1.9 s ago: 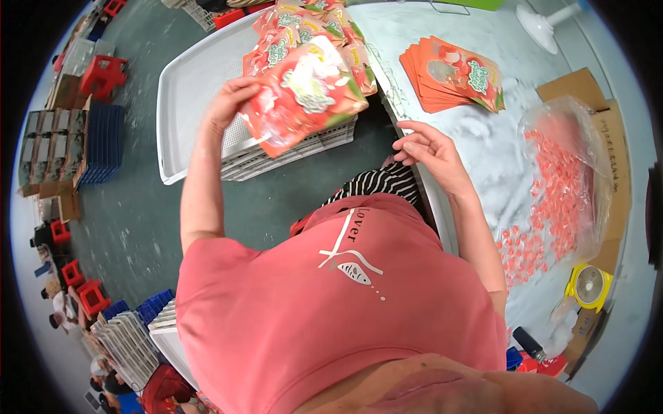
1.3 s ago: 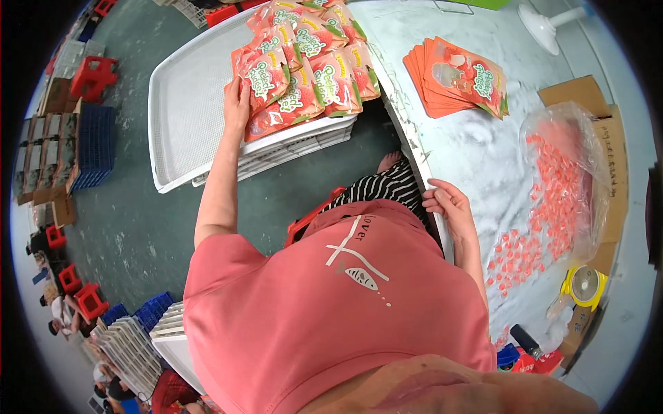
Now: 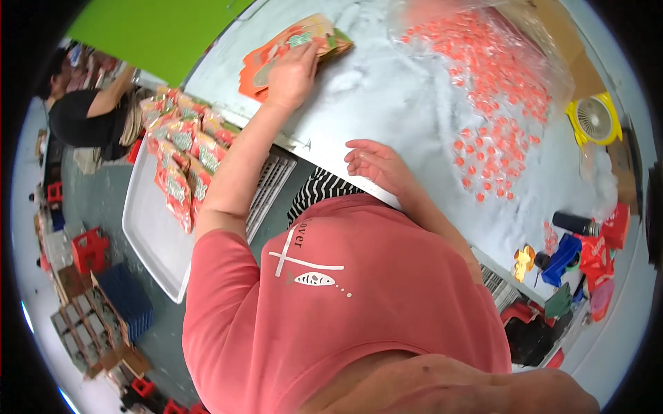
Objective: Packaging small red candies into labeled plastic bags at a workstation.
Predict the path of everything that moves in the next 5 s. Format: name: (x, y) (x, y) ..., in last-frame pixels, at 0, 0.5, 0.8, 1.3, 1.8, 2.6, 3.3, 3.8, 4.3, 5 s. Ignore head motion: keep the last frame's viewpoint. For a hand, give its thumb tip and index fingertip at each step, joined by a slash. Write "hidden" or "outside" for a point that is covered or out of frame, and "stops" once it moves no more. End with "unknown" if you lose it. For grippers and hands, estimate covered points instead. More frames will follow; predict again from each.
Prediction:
orange printed candy pouch: (295, 47) (329, 132) (344, 134) (344, 157) (334, 144) (366, 124) (382, 166) (381, 195) (350, 181) (326, 188)
bunch of wrapped red candies: hidden hidden hidden hidden hidden hidden hidden hidden (422, 114) (392, 110)
left hand: (315, 61)/(315, 48) (361, 163)/(373, 145) (375, 166)/(369, 149) (368, 151)/(365, 152) (376, 164)/(370, 165) (395, 171)/(388, 177) (397, 201)/(418, 167) (380, 202)/(379, 181) (342, 172)/(345, 164) (316, 185)/(321, 179)
right hand: (362, 154)/(347, 147) (391, 133)/(382, 132) (400, 147)/(398, 149) (388, 153)/(398, 159) (386, 172)/(384, 169) (379, 151)/(376, 131) (374, 177)/(371, 158) (402, 200)/(390, 191) (414, 130)/(421, 112) (426, 143)/(427, 134)

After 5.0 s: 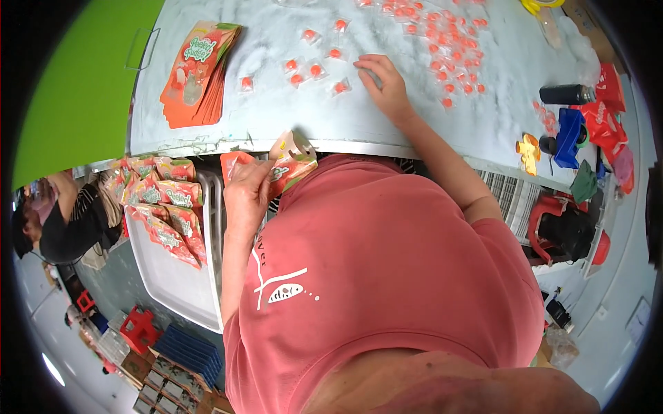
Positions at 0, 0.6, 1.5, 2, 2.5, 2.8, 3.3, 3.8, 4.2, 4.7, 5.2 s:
orange printed candy pouch: (282, 168) (288, 177) (286, 173) (296, 171) (294, 172) (293, 173) (292, 176) (294, 172) (286, 178) (287, 170) (289, 172)
bunch of wrapped red candies: (311, 62) (308, 62) (307, 62) (307, 64) (307, 64) (307, 64) (307, 64) (303, 64) (285, 74) (261, 69) (270, 76)
left hand: (270, 170)/(271, 162) (271, 177)/(270, 175) (271, 178)/(271, 174) (279, 172)/(278, 169) (276, 174)/(276, 171) (273, 175)/(274, 173) (275, 179)/(275, 175) (276, 177)/(276, 174) (281, 181)/(277, 183) (283, 178)/(280, 178) (277, 183)/(276, 175)
right hand: (363, 74)/(358, 66) (335, 83)/(333, 58) (326, 45)/(319, 31) (429, 63)/(426, 51) (421, 64)/(422, 58) (422, 61)/(421, 54) (370, 70)/(365, 52) (320, 46)/(319, 31) (309, 70)/(300, 46) (275, 74)/(259, 63) (289, 61)/(282, 49)

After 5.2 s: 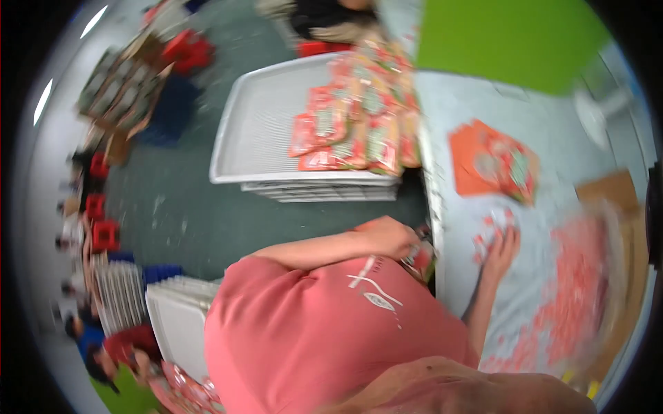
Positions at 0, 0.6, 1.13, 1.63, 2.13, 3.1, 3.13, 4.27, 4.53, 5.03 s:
orange printed candy pouch: (416, 259) (410, 265) (410, 266) (410, 264) (409, 264) (405, 260) (405, 260) (411, 268) (412, 267) (424, 248)
bunch of wrapped red candies: hidden (499, 360) (486, 328) (486, 328) (478, 331) (472, 279) (472, 279) (472, 279) (474, 282) (480, 256)
left hand: (405, 249)/(411, 245) (410, 253)/(410, 251) (410, 254)/(410, 252) (411, 252)/(411, 250) (410, 252)/(409, 249) (405, 249)/(405, 247) (405, 249)/(405, 246) (411, 255)/(411, 253) (408, 254)/(411, 253) (418, 236)/(425, 233)
right hand: (499, 235)/(508, 226) (482, 348)/(495, 350) (486, 353)/(497, 353) (484, 357)/(494, 353) (480, 342)/(490, 339) (499, 328)/(508, 327) (502, 338)/(511, 337) (501, 320)/(514, 318) (467, 293)/(498, 288) (465, 261)/(488, 253)

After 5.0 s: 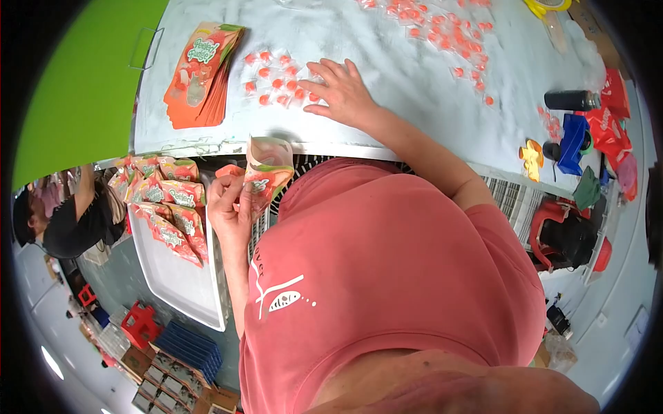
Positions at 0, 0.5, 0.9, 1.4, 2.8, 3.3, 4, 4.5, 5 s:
orange printed candy pouch: (264, 176) (267, 135) (284, 129) (295, 123) (237, 155) (245, 143) (279, 107) (284, 118) (288, 122)
bunch of wrapped red candies: (276, 80) (274, 73) (266, 74) (266, 74) (272, 93) (287, 66) (280, 46) (283, 77) hidden
bunch of wrapped red candies: (309, 90) (311, 79) (295, 100) hidden hidden hidden hidden hidden hidden
left hand: (249, 184)/(247, 176) (245, 152)/(243, 140) (267, 138)/(266, 125) (283, 129)/(283, 116) (225, 171)/(220, 162) (231, 159)/(227, 149) (262, 114)/(258, 105) (266, 124)/(263, 114) (268, 125)/(266, 115)
right hand: (310, 111)/(301, 83) (317, 80)/(313, 78) (286, 110)/(286, 101) (278, 72)/(292, 78) (282, 111)/(261, 83) (277, 70)/(280, 65) (273, 41)/(269, 43) (273, 67)/(274, 61) (269, 65)/(267, 61)

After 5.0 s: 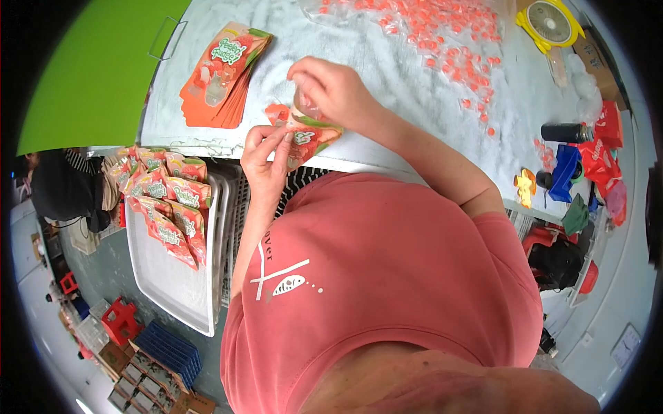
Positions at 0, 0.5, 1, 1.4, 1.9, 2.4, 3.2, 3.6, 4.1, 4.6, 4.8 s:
orange printed candy pouch: (308, 136) (231, 144) (251, 147) (275, 146) (297, 157) (293, 168) (305, 163) (305, 154) (313, 160) (317, 163) (324, 161)
left hand: (288, 136)/(287, 126) (227, 172)/(223, 165) (240, 163)/(237, 154) (269, 146)/(266, 137) (257, 145)/(263, 140) (276, 139)/(281, 129) (289, 157)/(296, 144) (277, 158)/(281, 143) (283, 146)/(290, 137) (307, 145)/(310, 140) (317, 144)/(316, 135)
right hand: (300, 78)/(298, 74) (275, 120)/(266, 101) (273, 83)/(277, 80) (280, 138)/(281, 125) (327, 142)/(309, 140) (322, 174)/(308, 164) (336, 194)/(327, 174) (348, 157)/(340, 148) (346, 136)/(339, 123) (340, 142)/(336, 133) (346, 151)/(339, 137)

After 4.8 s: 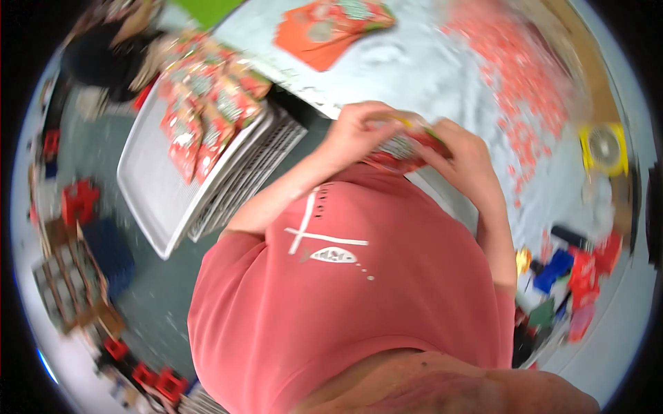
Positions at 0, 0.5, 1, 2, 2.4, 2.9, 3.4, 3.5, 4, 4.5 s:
orange printed candy pouch: (399, 145) (411, 163) (378, 143) (147, 87) (155, 92) (165, 75) (162, 86) stops
left hand: (398, 127)/(400, 121) (406, 141)/(413, 140) (348, 118)/(360, 121) (135, 75)/(138, 73) (154, 93)/(144, 95) (165, 87)/(159, 88) (166, 124)/(162, 122) (173, 121)/(171, 119) (178, 103)/(182, 104) (176, 110)/(171, 110)
right hand: (421, 148)/(422, 134) (427, 151)/(437, 152) (418, 127)/(423, 136) (385, 124)/(378, 127) (386, 124)/(379, 127) (386, 122)/(379, 126) (385, 123)/(377, 125) (385, 123)/(378, 125) (402, 82)/(397, 84) (383, 18)/(397, 18)

